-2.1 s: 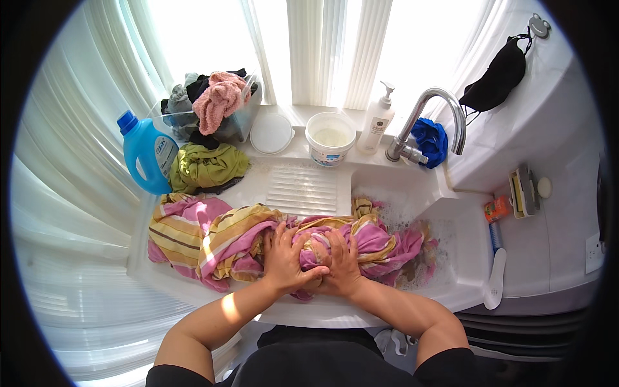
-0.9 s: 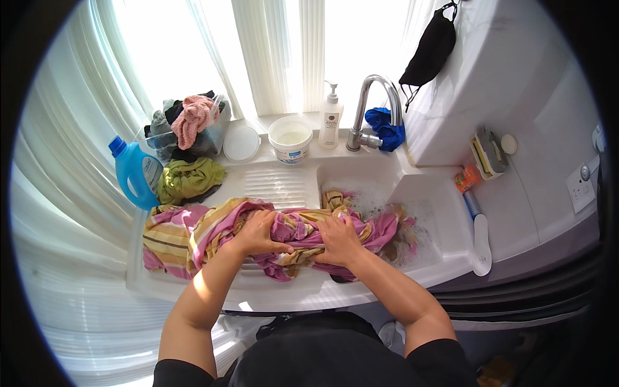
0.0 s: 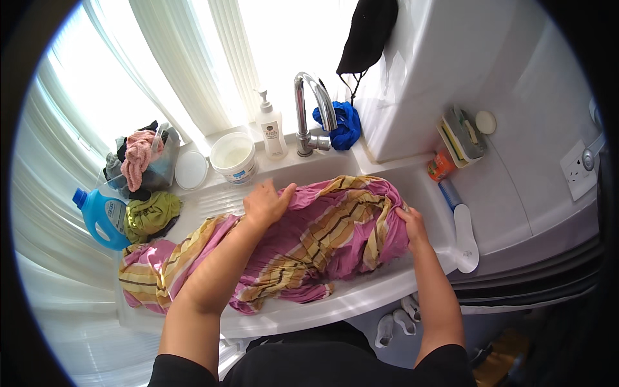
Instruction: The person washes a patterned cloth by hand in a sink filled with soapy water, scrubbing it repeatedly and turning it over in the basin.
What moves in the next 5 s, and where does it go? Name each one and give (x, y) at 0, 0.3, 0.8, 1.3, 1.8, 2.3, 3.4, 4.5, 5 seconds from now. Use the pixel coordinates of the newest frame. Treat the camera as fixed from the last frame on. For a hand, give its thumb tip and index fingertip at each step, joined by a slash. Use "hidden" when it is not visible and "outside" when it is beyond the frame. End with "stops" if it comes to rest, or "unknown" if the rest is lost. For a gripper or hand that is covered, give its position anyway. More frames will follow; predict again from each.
pink and yellow striped cloth: (280, 247) (260, 250) (252, 255) (256, 257) (250, 262) (209, 267) (216, 270) (215, 269) (217, 261)
left hand: (297, 190)/(275, 187) (338, 241)/(333, 218) (322, 237)/(317, 226) (309, 252)/(296, 228) (264, 259)/(266, 230) (172, 259)/(170, 238) (222, 271)/(212, 274) (240, 277)/(224, 260) (237, 259)/(222, 235)
right hand: (391, 215)/(388, 208) (337, 243)/(343, 215) (337, 235)/(337, 231) (339, 221)/(343, 204) (338, 217)/(346, 202) (247, 249)/(236, 224) (228, 277)/(215, 247) (247, 294)/(236, 263) (246, 279)/(239, 241)

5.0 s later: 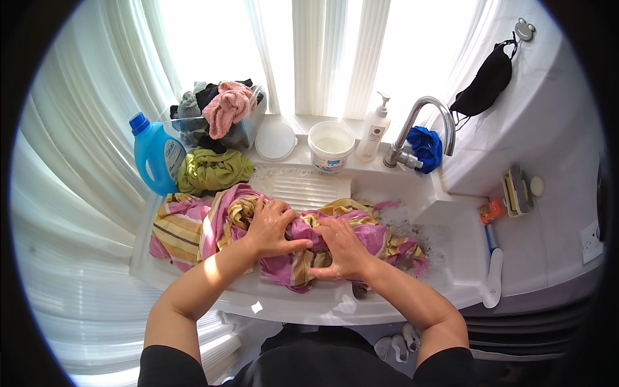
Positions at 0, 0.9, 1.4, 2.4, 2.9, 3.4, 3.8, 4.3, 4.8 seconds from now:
pink and yellow striped cloth: (285, 240) (283, 243) (283, 233) (296, 241) (302, 245) (323, 248) (326, 244) (314, 248) (315, 247)
left hand: (309, 244)/(296, 216) (319, 293)/(311, 241) (318, 246)/(312, 227) (317, 242)/(307, 218) (305, 246)/(306, 198) (334, 221)/(331, 210) (378, 245)/(377, 209) (368, 258)/(371, 232) (364, 241)/(361, 214)
right hand: (312, 267)/(317, 227) (312, 284)/(324, 235) (313, 258)/(330, 240) (351, 259)/(351, 223) (390, 267)/(398, 243) (439, 256)/(441, 256) (428, 267)/(446, 258) (369, 259)/(384, 240) (395, 243)/(409, 231)

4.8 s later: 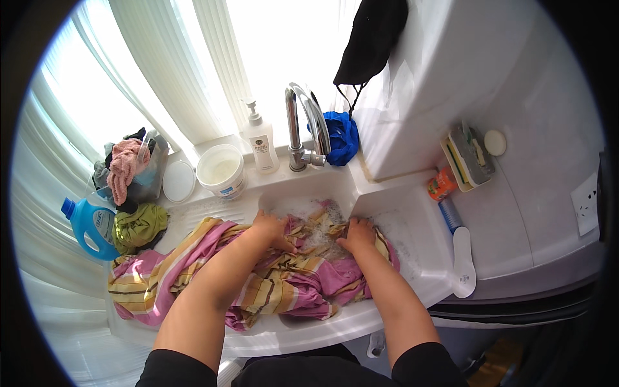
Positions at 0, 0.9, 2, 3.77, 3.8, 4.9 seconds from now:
pink and yellow striped cloth: (251, 271) (212, 288) (202, 284) stops
left hand: (295, 255)/(290, 225) (174, 278)/(173, 265) (215, 252)/(211, 252) (238, 272)/(231, 257) (240, 285)/(229, 267) (230, 260)/(228, 267)
right hand: (338, 243)/(352, 226) (245, 266)/(249, 241) (219, 269)/(232, 244) (235, 282)/(231, 255) (238, 292)/(231, 264) (238, 286)/(238, 265)

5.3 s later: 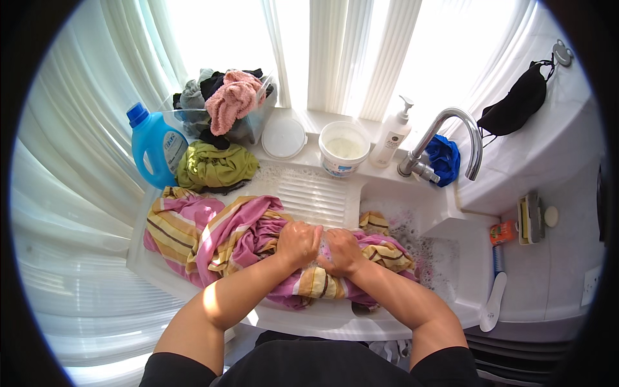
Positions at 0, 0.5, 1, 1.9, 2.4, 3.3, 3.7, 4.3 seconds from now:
pink and yellow striped cloth: (276, 250) (285, 251) (315, 265) (308, 252) (321, 253) (288, 257) (285, 253) (284, 251)
left hand: (321, 230)/(312, 240) (320, 228)/(309, 212) (304, 261)/(309, 218) (366, 248)/(375, 239) (353, 253)/(361, 209) (257, 236)/(237, 219) (308, 194)/(300, 187) (314, 207)/(293, 196)
right hand: (317, 256)/(324, 240) (327, 253)/(333, 224) (428, 291)/(428, 283) (375, 256)/(385, 241) (407, 258)/(421, 251) (323, 261)/(329, 237) (307, 223)/(315, 216) (313, 220)/(326, 214)

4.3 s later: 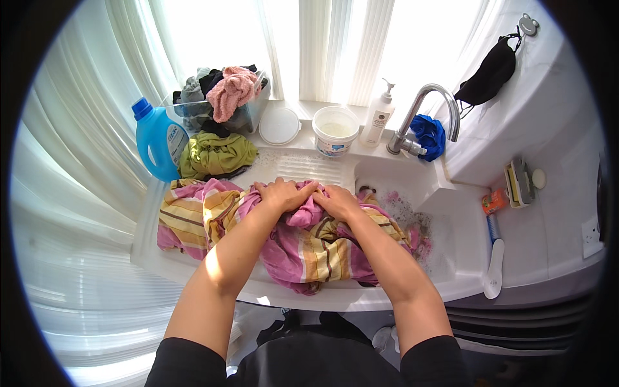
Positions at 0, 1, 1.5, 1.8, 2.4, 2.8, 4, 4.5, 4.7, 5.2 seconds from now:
round white plastic lid: (279, 126) (279, 126) (279, 126) (279, 126) (279, 126) (279, 126) (285, 133) (280, 122) (288, 118) (289, 115)
left hand: (311, 188)/(290, 179) (311, 187)/(295, 187) (319, 225)/(307, 214) (321, 204)/(306, 192) (313, 201)/(306, 210) (296, 167)/(288, 170) (268, 159)/(266, 161) (269, 160)/(267, 162) (272, 161)/(269, 163) (312, 195)/(297, 193)
right hand: (311, 199)/(323, 195) (305, 203)/(315, 191) (310, 235)/(316, 214) (306, 220)/(312, 198) (306, 231)/(316, 215) (297, 178)/(301, 167) (300, 146)/(300, 142) (293, 131)/(292, 131) (295, 127)/(296, 130) (310, 229)/(326, 202)

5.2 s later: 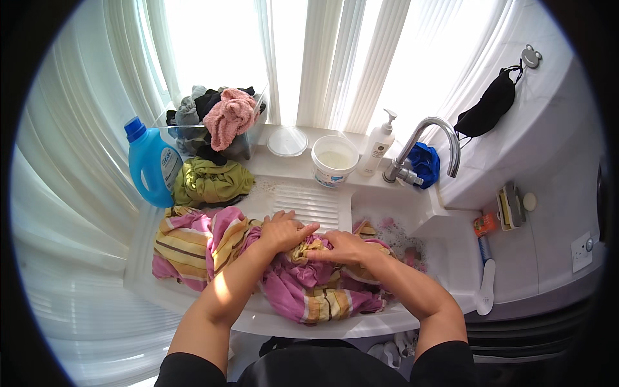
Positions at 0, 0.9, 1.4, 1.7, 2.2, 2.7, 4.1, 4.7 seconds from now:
pink and yellow striped cloth: (276, 261) (286, 270) (284, 273) (285, 263) (286, 267) (285, 268) (343, 253) (295, 264)
left hand: (311, 226)/(294, 223) (322, 264)/(310, 263) (322, 295)/(311, 267) (313, 214)/(303, 211) (319, 230)/(307, 232) (336, 279)/(320, 248) (358, 215)/(333, 211) (365, 267)/(366, 248)
right hand: (310, 262)/(324, 233) (310, 282)/(319, 264) (316, 306)/(321, 269) (311, 231)/(322, 212) (315, 255)/(323, 236) (316, 291)/(325, 252) (457, 259)/(451, 259) (365, 265)/(374, 252)

